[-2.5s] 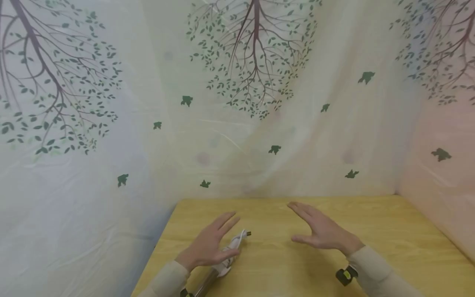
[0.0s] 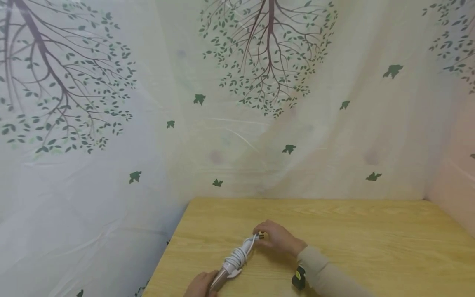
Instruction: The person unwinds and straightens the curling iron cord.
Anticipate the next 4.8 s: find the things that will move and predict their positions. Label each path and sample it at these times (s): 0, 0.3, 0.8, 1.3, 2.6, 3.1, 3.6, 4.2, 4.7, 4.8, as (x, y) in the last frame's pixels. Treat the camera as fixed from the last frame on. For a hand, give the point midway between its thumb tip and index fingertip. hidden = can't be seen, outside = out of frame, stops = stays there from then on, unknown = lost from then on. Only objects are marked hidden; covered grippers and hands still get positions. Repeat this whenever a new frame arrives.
white curling iron with cord: (232, 266) (232, 264) (235, 262) (247, 250) (270, 229) (270, 231) (271, 230) (273, 232) (273, 228) (272, 226)
right hand: (256, 240) (258, 242) (265, 241) (278, 235) (310, 223) (309, 226) (309, 223) (312, 224) (310, 219) (309, 218)

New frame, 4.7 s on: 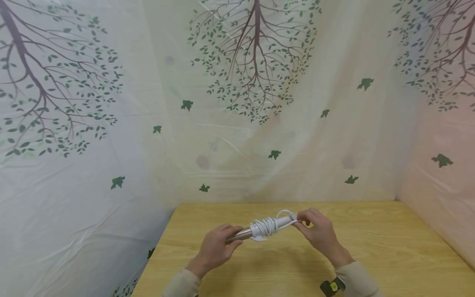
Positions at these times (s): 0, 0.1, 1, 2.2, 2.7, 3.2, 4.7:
right hand: (296, 221) (295, 221) (298, 222) (297, 229) (283, 238) (275, 242) (294, 234)

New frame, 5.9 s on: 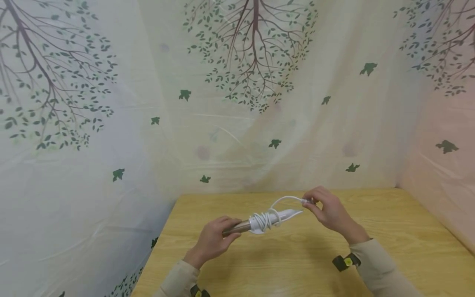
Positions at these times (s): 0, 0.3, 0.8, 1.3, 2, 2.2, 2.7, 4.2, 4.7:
white curling iron with cord: (260, 222) (261, 224) (261, 225) (258, 223) (254, 219) (255, 219) (251, 218) (257, 228) (259, 233)
left hand: (242, 229) (242, 230) (242, 231) (239, 230) (236, 226) (235, 226) (232, 226) (239, 235) (240, 238)
right hand: (304, 204) (307, 204) (308, 205) (309, 210) (310, 229) (311, 232) (313, 239) (318, 212) (324, 196)

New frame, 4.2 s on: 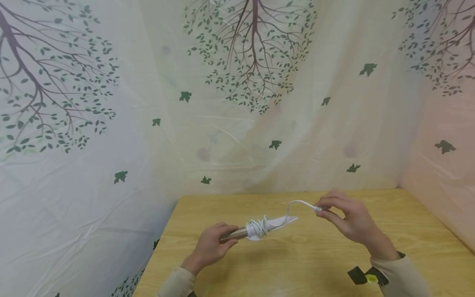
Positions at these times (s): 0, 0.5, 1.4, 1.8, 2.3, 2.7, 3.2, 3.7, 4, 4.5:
white curling iron with cord: (257, 229) (259, 233) (260, 236) (259, 233) (256, 226) (255, 223) (254, 219) stops
left hand: (239, 235) (241, 238) (241, 240) (240, 237) (238, 233) (237, 231) (236, 227) stops
right hand: (317, 212) (324, 196) (330, 203) (330, 213) (331, 221) (333, 220) (314, 215) (295, 213) (286, 214) (280, 213)

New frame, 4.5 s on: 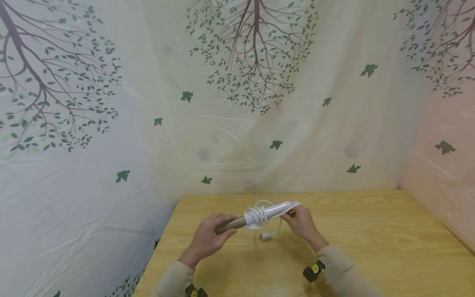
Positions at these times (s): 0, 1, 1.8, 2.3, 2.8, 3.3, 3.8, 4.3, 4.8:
white curling iron with cord: (256, 216) (249, 210) (242, 206) (242, 212) (243, 216) (247, 223) (250, 231) (252, 234) (253, 236)
left hand: (238, 225) (231, 218) (225, 217) (225, 222) (226, 226) (229, 231) (231, 237) (233, 239) (234, 240)
right hand: (281, 212) (281, 226) (290, 234) (298, 225) (304, 215) (314, 196) (328, 181) (335, 180) (338, 189)

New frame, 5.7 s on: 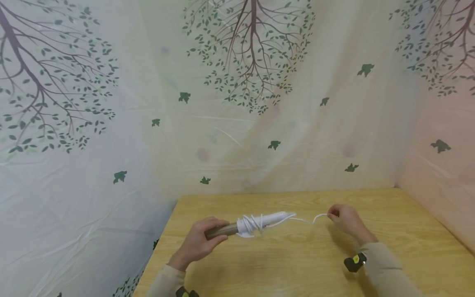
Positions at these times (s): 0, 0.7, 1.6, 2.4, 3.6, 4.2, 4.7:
white curling iron with cord: (249, 225) (244, 211) (245, 207) (245, 205) (247, 206) (244, 207) (242, 209)
left hand: (230, 231) (226, 220) (227, 216) (226, 214) (228, 215) (226, 216) (224, 218)
right hand: (329, 216) (319, 231) (310, 227) (279, 221) (248, 236) (256, 235) (271, 224)

